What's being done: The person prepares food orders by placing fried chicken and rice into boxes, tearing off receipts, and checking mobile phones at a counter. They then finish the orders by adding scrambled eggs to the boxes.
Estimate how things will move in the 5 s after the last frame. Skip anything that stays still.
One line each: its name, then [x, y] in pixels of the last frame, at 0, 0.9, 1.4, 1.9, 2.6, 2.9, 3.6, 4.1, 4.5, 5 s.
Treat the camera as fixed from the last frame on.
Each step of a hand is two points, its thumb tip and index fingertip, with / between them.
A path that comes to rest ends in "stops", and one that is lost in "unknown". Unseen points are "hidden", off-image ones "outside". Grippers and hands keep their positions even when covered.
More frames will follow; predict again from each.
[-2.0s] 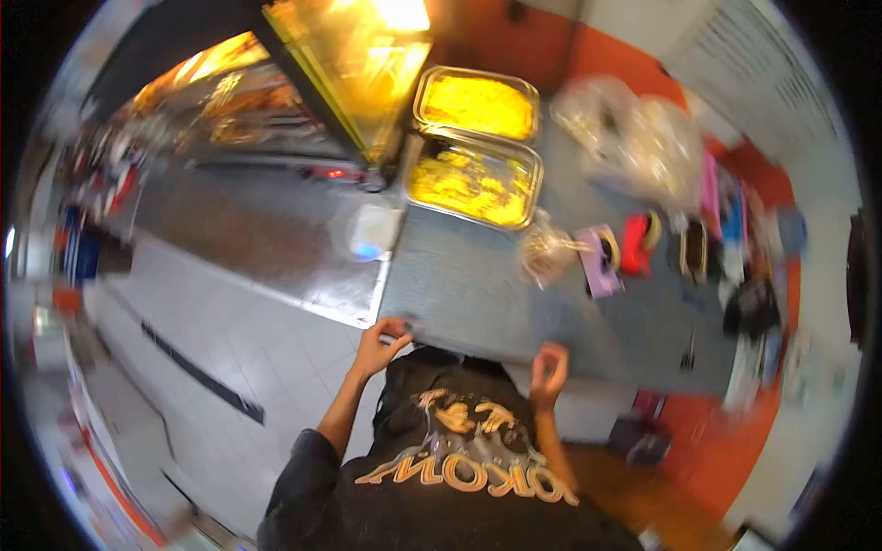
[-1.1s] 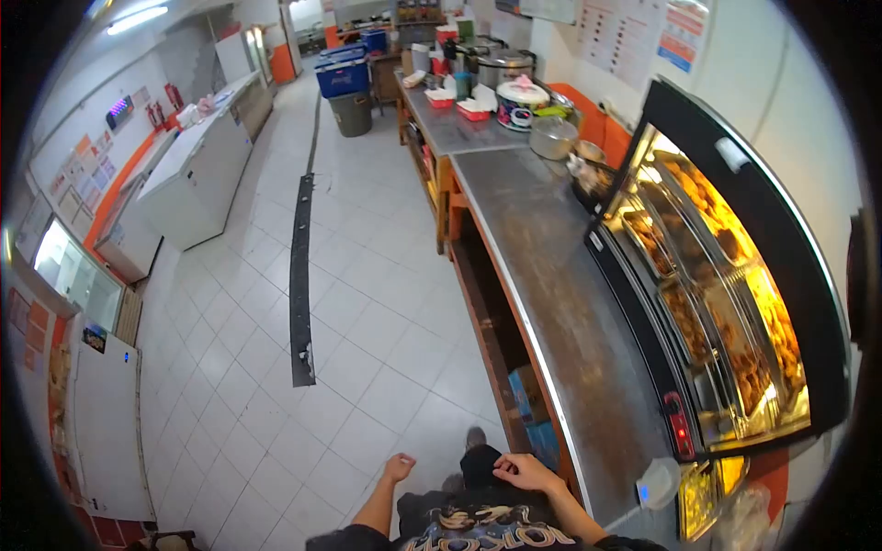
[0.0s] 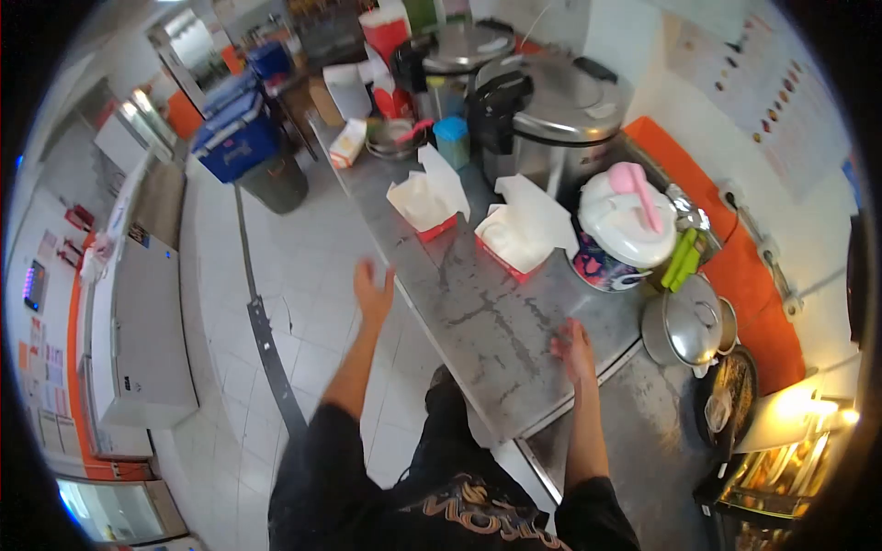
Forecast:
white and red takeaway box with rice: [521, 234] [514, 237] [586, 402] [653, 530] outside stops
white and red takeaway box with rice: [429, 201] [448, 238] [478, 308] [609, 437] [639, 475] stops
clear plastic bag: [718, 410] [718, 410] [718, 410] [718, 410] [728, 410] [730, 411] hidden hidden hidden [736, 544]
left hand: [393, 272]/[374, 267] [448, 211]/[440, 210] [467, 274]/[458, 274] [603, 405]/[593, 403] [639, 455]/[629, 441] [637, 476]/[633, 461] outside/[748, 540] [744, 541]/[749, 531] outside/[748, 550] outside
right hand: [575, 321]/[565, 320] [545, 259]/[552, 258] [608, 428]/[616, 429] [664, 546]/[665, 549] [710, 411]/[710, 409] [725, 412]/[725, 411] outside unknown

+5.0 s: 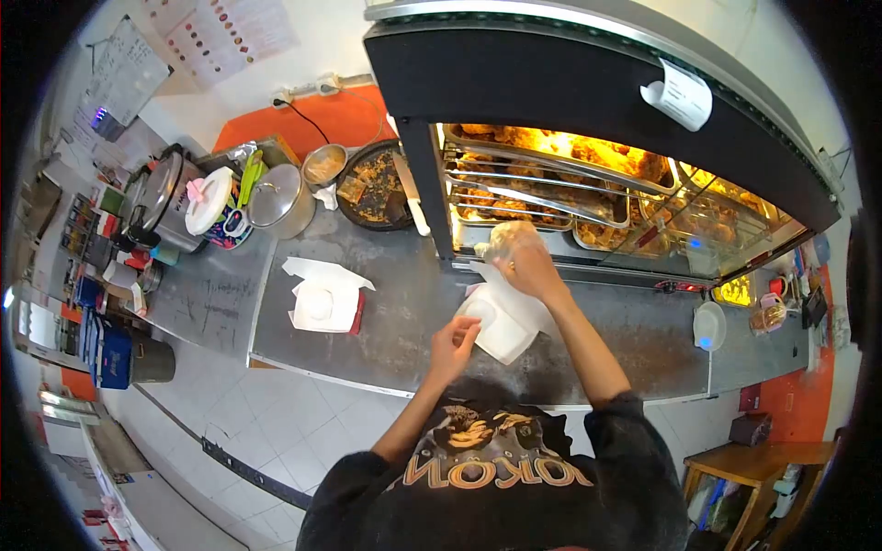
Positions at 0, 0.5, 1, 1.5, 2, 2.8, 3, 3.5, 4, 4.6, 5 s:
clear plastic bag: [507, 245] [506, 258] [502, 282] [494, 252] [525, 252] [492, 241] [495, 238] [560, 269] [522, 246] [515, 260] [559, 247]
metal tray of fried chicken: [510, 209] [520, 236] [513, 253] [516, 251] [511, 253] [515, 283] [521, 284] [514, 277] [518, 279] [517, 273] [518, 256]
triangular fried chicken piece: hidden hidden hidden hidden hidden hidden hidden [538, 268] [500, 256] [524, 255] [540, 255]
left hand: [478, 326]/[479, 321] [457, 338]/[458, 335] [470, 335]/[473, 333] [472, 312]/[472, 300] [483, 287]/[480, 290] [485, 330]/[482, 328] [484, 330]/[483, 329] [483, 329]/[483, 326] [482, 330]/[482, 327] [482, 325]/[482, 321] [484, 298]/[483, 295]
right hand: [502, 257]/[506, 242] [499, 266]/[501, 260] [491, 294]/[497, 276] [484, 272]/[491, 269] [511, 257]/[516, 239] [497, 270]/[500, 257] [503, 267]/[506, 257] [553, 278]/[559, 257] [517, 255]/[519, 240] [510, 274]/[516, 270] [542, 250]/[544, 238]

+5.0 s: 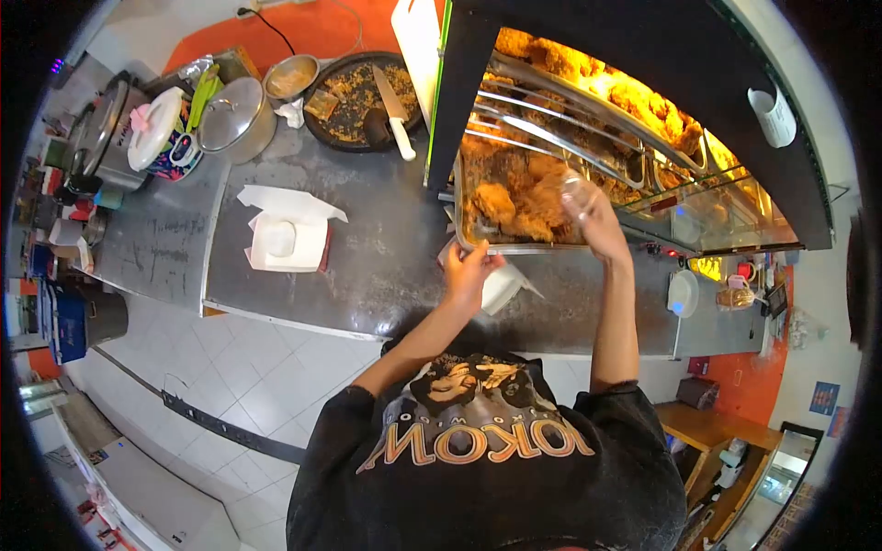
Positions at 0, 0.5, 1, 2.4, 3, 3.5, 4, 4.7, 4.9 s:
white and red takeaway box with rice: [500, 287] [500, 267] [529, 273] [537, 265] [537, 265] [537, 265] [504, 259] [522, 265] [519, 262]
clear plastic bag: [576, 197] [501, 283] [598, 313] [732, 244] [730, 247] [708, 241] [701, 199] [718, 216] [721, 202]
sliding glass door: [703, 209] [703, 209] [703, 209] [703, 209] [685, 206] [607, 141] stops
metal tray of fried chicken: [521, 197] [532, 193] [532, 193] [535, 207] [513, 156] stops
triangular fried chicken piece: [550, 201] [487, 275] [498, 268] stops
left hand: [483, 241]/[479, 236] [448, 262]/[441, 249] [472, 265]/[466, 260] [494, 248]/[496, 256] [490, 157]/[490, 154] [451, 236]/[439, 230] [456, 254]/[439, 244] [462, 266]/[446, 260] [459, 267]/[445, 262]
right hand: [561, 199]/[559, 184] [492, 295]/[494, 279] [604, 319]/[594, 298] [740, 245]/[739, 243] [736, 243]/[734, 240] [713, 236]/[710, 232] [684, 198]/[685, 203] [706, 217]/[706, 215] [717, 212]/[716, 208]

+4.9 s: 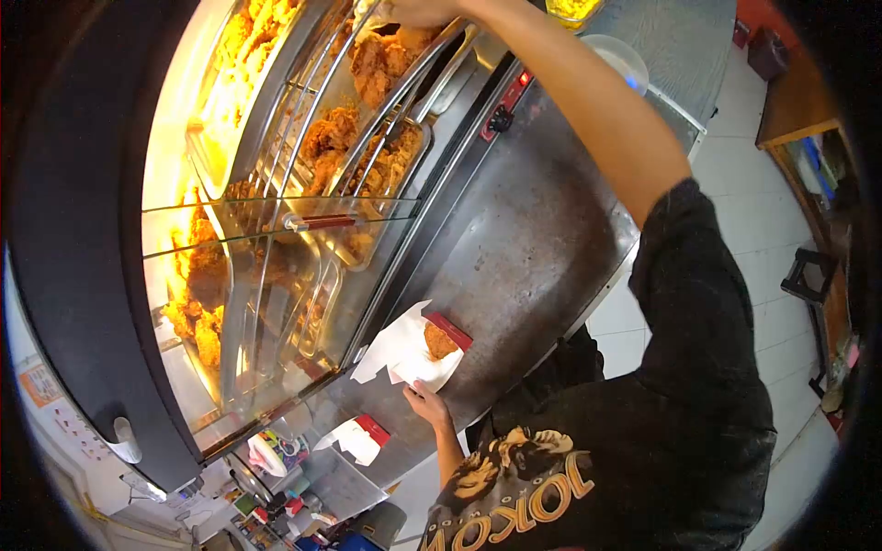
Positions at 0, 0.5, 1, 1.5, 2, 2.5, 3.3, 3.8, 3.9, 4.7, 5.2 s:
clear plastic bag: [379, 11] [385, 7] [390, 3] [394, 0] [394, 3] [497, 27] [476, 22] [421, 21] [428, 27] [356, 109] [318, 141]
right hand: [399, 23]/[400, 16] [362, 11]/[365, 5] [354, 10]/[356, 3] [383, 16]/[386, 9] [415, 12]/[399, 9] [486, 33]/outside [459, 4]/outside [424, 34]/[444, 16] [431, 38]/[452, 26] [361, 148]/[365, 121] [325, 173]/[326, 164]

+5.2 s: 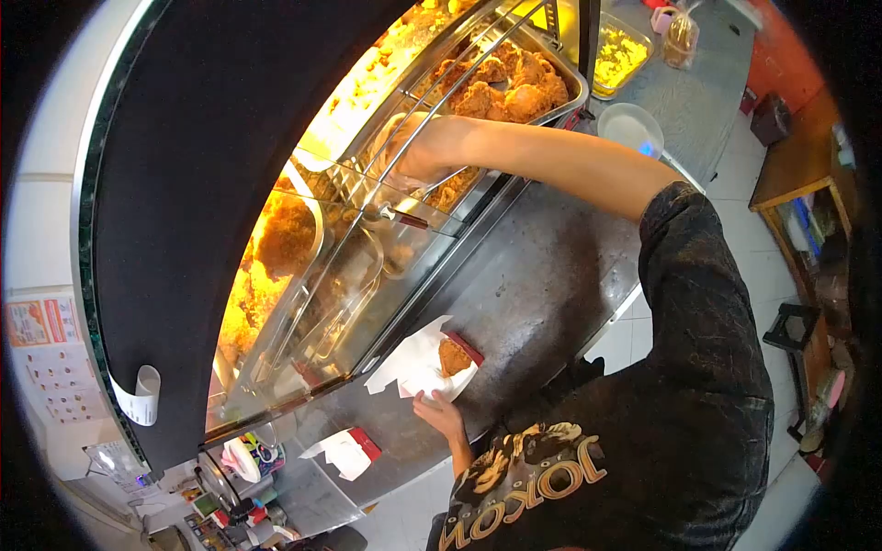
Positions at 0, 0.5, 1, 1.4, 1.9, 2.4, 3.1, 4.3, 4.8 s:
white and red takeaway box with rice: [434, 364] [436, 364] [433, 365] [433, 367] [432, 369] [433, 368] [431, 368] [428, 372] [419, 381]
clear plastic bag: [400, 149] [397, 139] [422, 137] [481, 108] [493, 67] [499, 60] [470, 86] [478, 66] [553, 63]
right hand: [401, 179]/[400, 171] [397, 155]/[399, 151] [432, 165]/[438, 162] [459, 128]/[465, 108] [475, 79]/[510, 90] [493, 84]/[525, 77] [467, 107]/[492, 108] [471, 76]/[481, 70] [557, 51]/[546, 48]

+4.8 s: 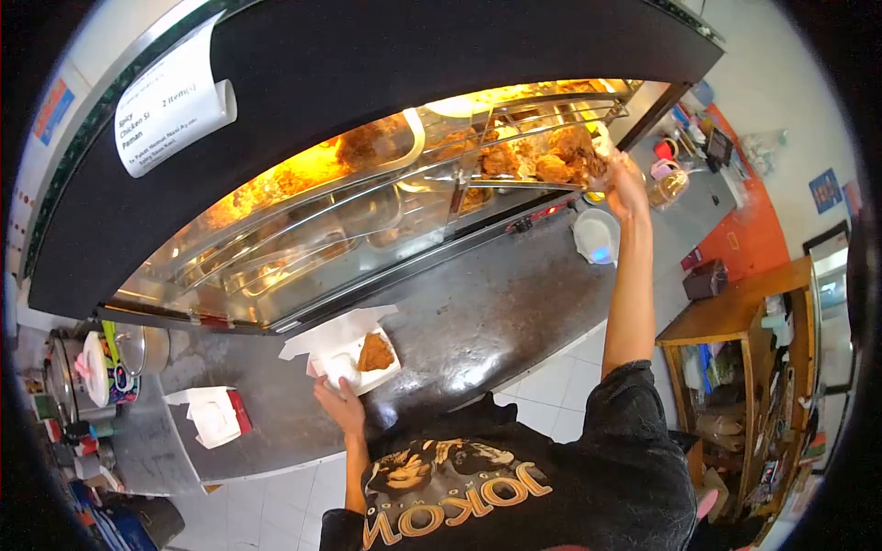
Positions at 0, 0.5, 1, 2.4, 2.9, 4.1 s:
clear plastic bag: [604, 158] [546, 262] [295, 377] [189, 285] [187, 270] [187, 270]
long fried chicken piece: [584, 154] [555, 219] [285, 396] [242, 410] stops
left hand: [342, 378]/[325, 377] [340, 380]/[322, 378] [252, 459]/[245, 458] [201, 435]/[201, 430] [196, 421]/[195, 422] [201, 422]/[202, 424]
right hand: [606, 153]/[599, 146] [572, 245]/[533, 224] [265, 412]/[264, 403] [183, 305]/[180, 299] [263, 419]/[266, 406] [467, 310]/[463, 304]

